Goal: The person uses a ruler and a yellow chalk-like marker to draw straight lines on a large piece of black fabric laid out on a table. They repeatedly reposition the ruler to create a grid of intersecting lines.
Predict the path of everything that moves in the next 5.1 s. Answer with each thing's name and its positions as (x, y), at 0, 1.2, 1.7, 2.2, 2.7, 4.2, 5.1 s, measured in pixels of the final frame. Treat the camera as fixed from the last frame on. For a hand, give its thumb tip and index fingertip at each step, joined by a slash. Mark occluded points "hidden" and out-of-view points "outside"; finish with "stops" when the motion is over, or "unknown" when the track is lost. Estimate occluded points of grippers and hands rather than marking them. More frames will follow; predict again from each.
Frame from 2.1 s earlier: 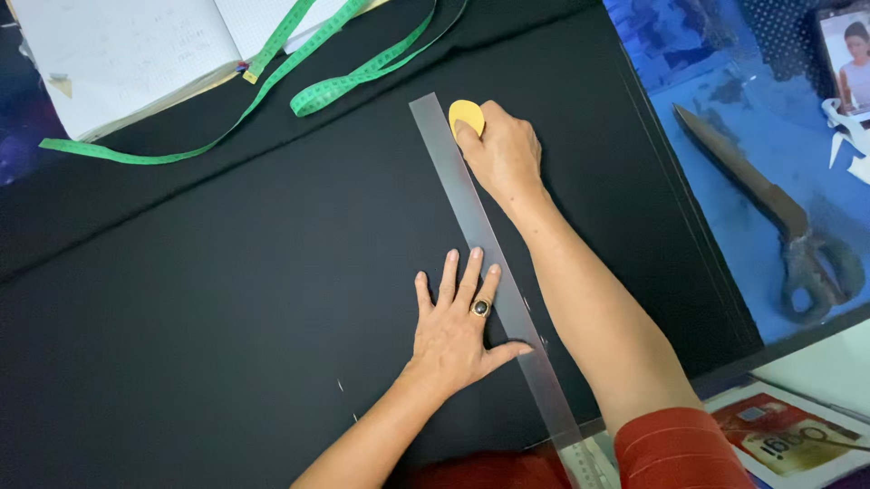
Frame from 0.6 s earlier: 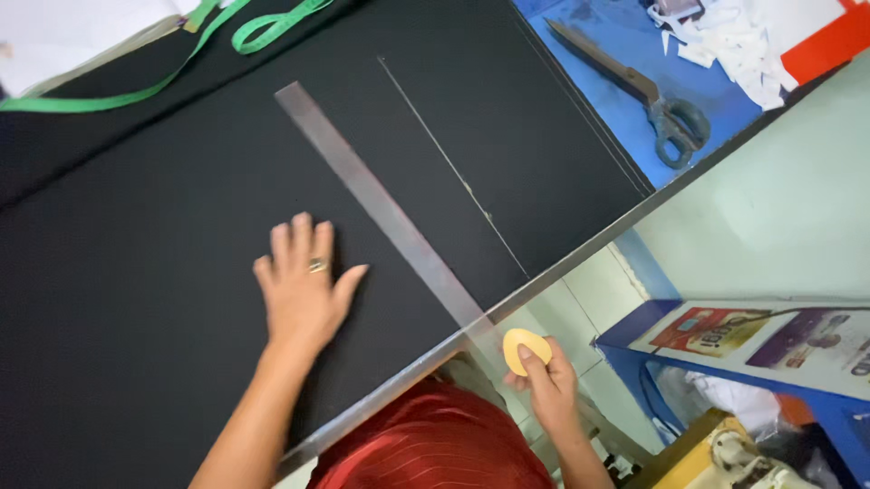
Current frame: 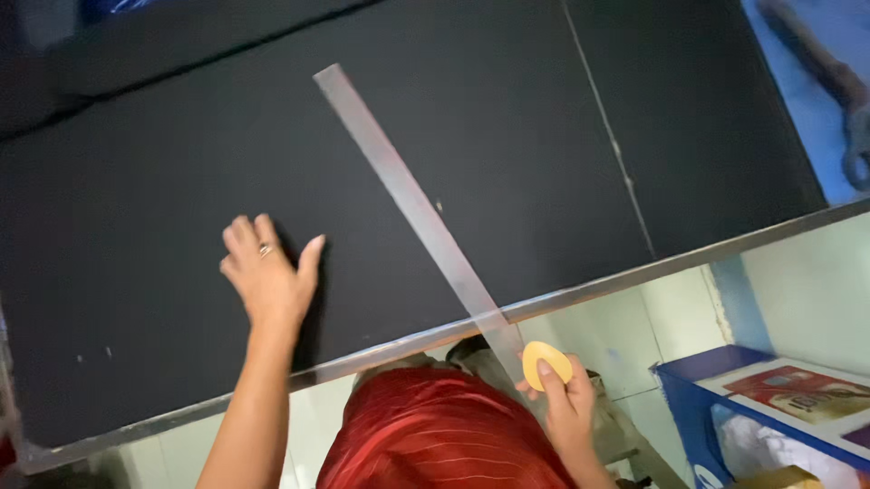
long clear plastic ruler: (442, 249) (483, 247) (533, 270) (526, 266) (524, 233) (474, 255) (484, 239)
yellow tailor's chalk: (546, 365) (603, 296) (545, 113) (502, 92) (595, 361) (557, 220) (578, 161)
left hand: (317, 239)/(263, 222) (496, 262)/(459, 170) (548, 304)/(523, 209) (540, 296)/(512, 207) (538, 249)/(509, 164) (473, 262)/(481, 216) (481, 243)/(495, 193)
right hand: (542, 365)/(535, 366) (598, 299)/(598, 304) (538, 115)/(551, 131) (503, 96)/(522, 110) (597, 358)/(592, 351) (558, 223)/(573, 201) (580, 157)/(580, 160)

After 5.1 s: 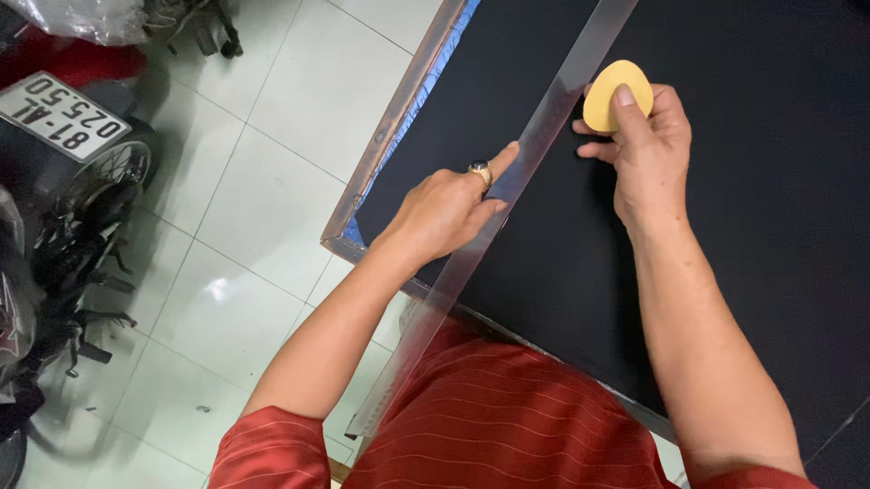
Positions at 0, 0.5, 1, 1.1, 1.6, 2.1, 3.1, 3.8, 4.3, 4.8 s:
long clear plastic ruler: (499, 200) (495, 212) (501, 203) (506, 205) (500, 199) (500, 183) (506, 189) (482, 234) (481, 239) (381, 287)
yellow tailor's chalk: (618, 96) (597, 126) (606, 113) (646, 84) (631, 42) (484, 305) (596, 120) (622, 82) (576, 120) (434, 406)
left hand: (496, 204)/(514, 144) (485, 226)/(500, 172) (491, 219)/(500, 168) (494, 222)/(506, 169) (490, 213)/(500, 157) (490, 197)/(495, 145) (497, 200)/(510, 152) (473, 248)/(485, 198) (471, 251)/(480, 201) (383, 297)/(357, 255)
right hand: (621, 90)/(623, 96) (603, 119)/(599, 124) (608, 105)/(604, 111) (653, 77)/(652, 84) (634, 44)/(642, 11) (480, 310)/(475, 286) (600, 113)/(592, 119) (620, 78)/(631, 67) (577, 117)/(580, 93) (436, 404)/(419, 394)

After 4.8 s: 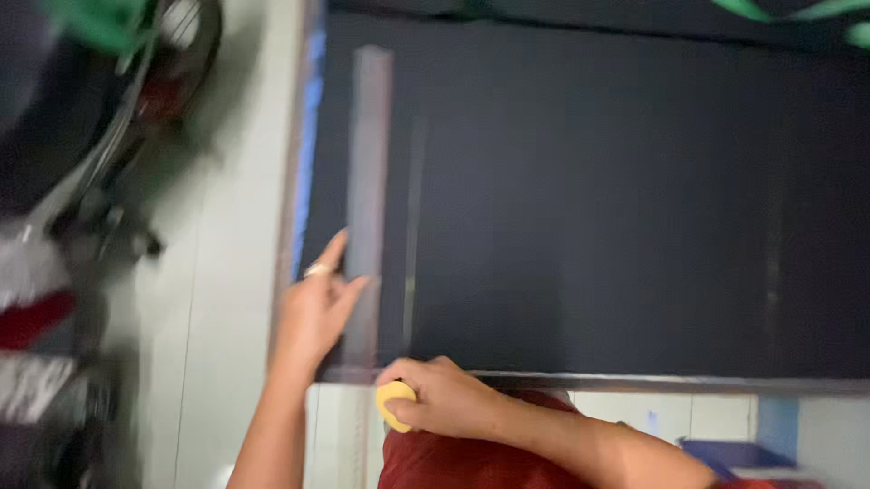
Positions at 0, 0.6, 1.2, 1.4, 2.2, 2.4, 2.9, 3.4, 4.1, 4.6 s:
long clear plastic ruler: (363, 272) (561, 279) (811, 289) (809, 275) (846, 293) (844, 325) (844, 345) (845, 347) (835, 329) (836, 332)
yellow tailor's chalk: (397, 405) (670, 387) (842, 407) (861, 380) outside outside outside outside outside outside
left hand: (363, 283)/(343, 235) (550, 294)/(547, 272) (821, 288)/(811, 288) (837, 277)/(828, 255) outside outside outside (869, 352)/outside (865, 334)/outside (867, 334)/outside
right hand: (398, 403)/(383, 389) (669, 385)/(663, 384) (845, 403)/(828, 398) (864, 376)/(845, 372) outside outside outside outside outside outside

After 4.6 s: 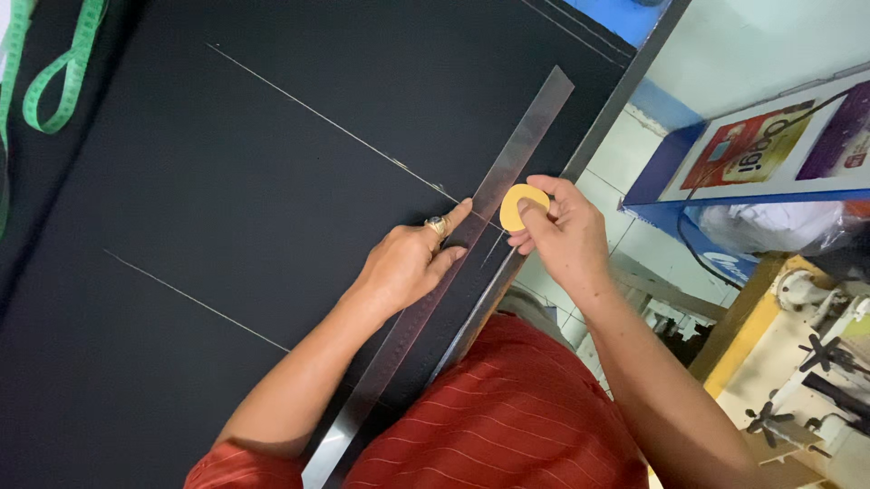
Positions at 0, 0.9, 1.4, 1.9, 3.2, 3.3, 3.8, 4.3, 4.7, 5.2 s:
long clear plastic ruler: (435, 281) (314, 246) (252, 386) hidden (465, 315) (465, 316) (468, 315) stops
yellow tailor's chalk: (525, 208) (455, 285) (425, 147) (487, 117) (483, 225) (483, 224) (494, 218) (470, 269) (474, 166) (493, 222)
left hand: (456, 250)/(467, 202) (315, 234)/(316, 218) (269, 374)/(244, 365) unknown
right hand: (526, 204)/(532, 186) (457, 285)/(451, 279) (419, 144)/(428, 152) (495, 105)/(476, 116) (493, 224)/(459, 229) (494, 222)/(462, 227) (504, 214)/(478, 223) (483, 260)/(456, 275) (475, 166)/(442, 167) (491, 227)/(473, 235)

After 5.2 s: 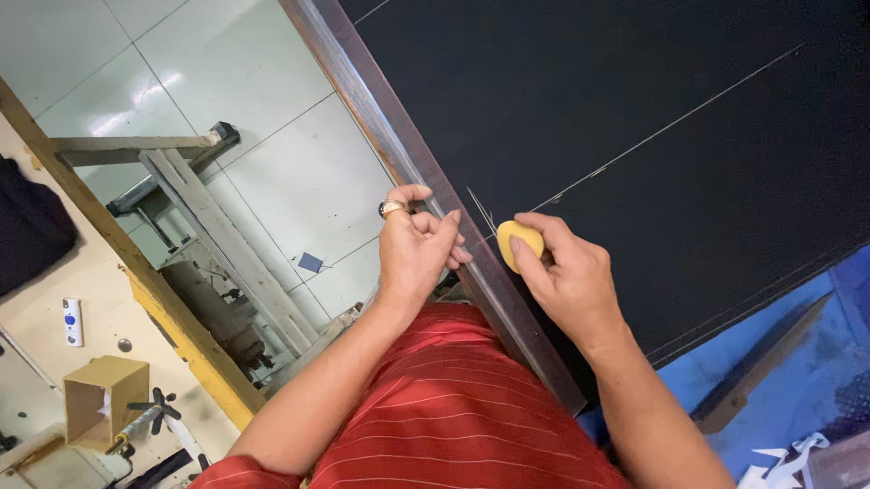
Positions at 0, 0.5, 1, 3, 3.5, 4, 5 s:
long clear plastic ruler: (426, 181) (423, 175) (442, 102) (518, 90) (513, 92) (499, 105) (444, 241)
yellow tailor's chalk: (521, 244) (554, 232) (512, 212) hidden hidden (598, 175) (642, 231)
left hand: (455, 213)/(430, 197) (436, 188)/(405, 169) (424, 112)/(420, 114) (531, 137)/(544, 110) (531, 145)/(540, 113) (508, 163)/(508, 120) (445, 259)/(439, 225)
right hand: (516, 240)/(516, 220) (556, 239)/(564, 207) (517, 196)/(513, 204) unknown

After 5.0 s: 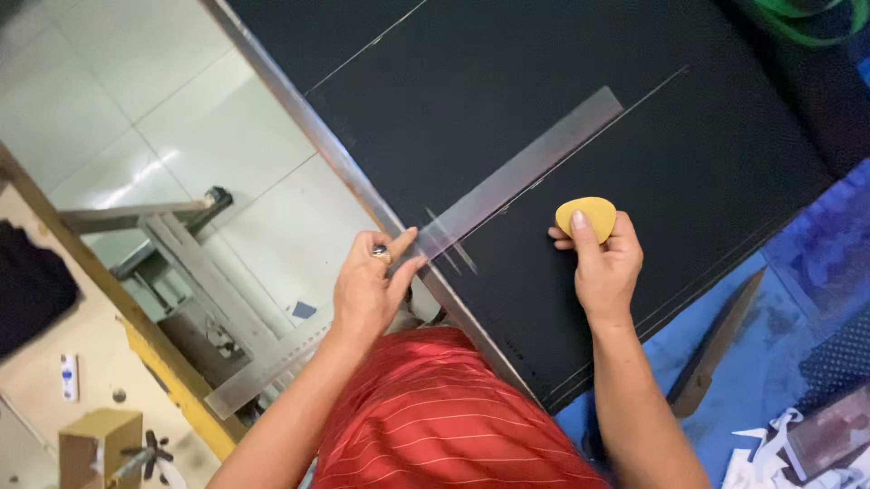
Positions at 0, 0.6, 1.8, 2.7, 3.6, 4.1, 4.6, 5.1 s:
long clear plastic ruler: (419, 247) (425, 247) (416, 251) (411, 254) (415, 251) (405, 258) (412, 253) (412, 249)
yellow tailor's chalk: (586, 220) (516, 231) (520, 231) (519, 231) (519, 231) (557, 204) (645, 116) (653, 154)
left hand: (421, 263)/(413, 234) (424, 266)/(422, 236) (414, 273)/(409, 242) (407, 275)/(404, 244) (409, 272)/(405, 243) (412, 274)/(406, 245) (413, 272)/(397, 246) (411, 270)/(398, 239)
right hand: (577, 213)/(580, 216) (508, 229)/(512, 224) (510, 229)/(517, 222) (510, 229)/(517, 223) (510, 229)/(517, 223) (557, 199)/(565, 203) (641, 120)/(646, 137) (647, 157)/(658, 168)

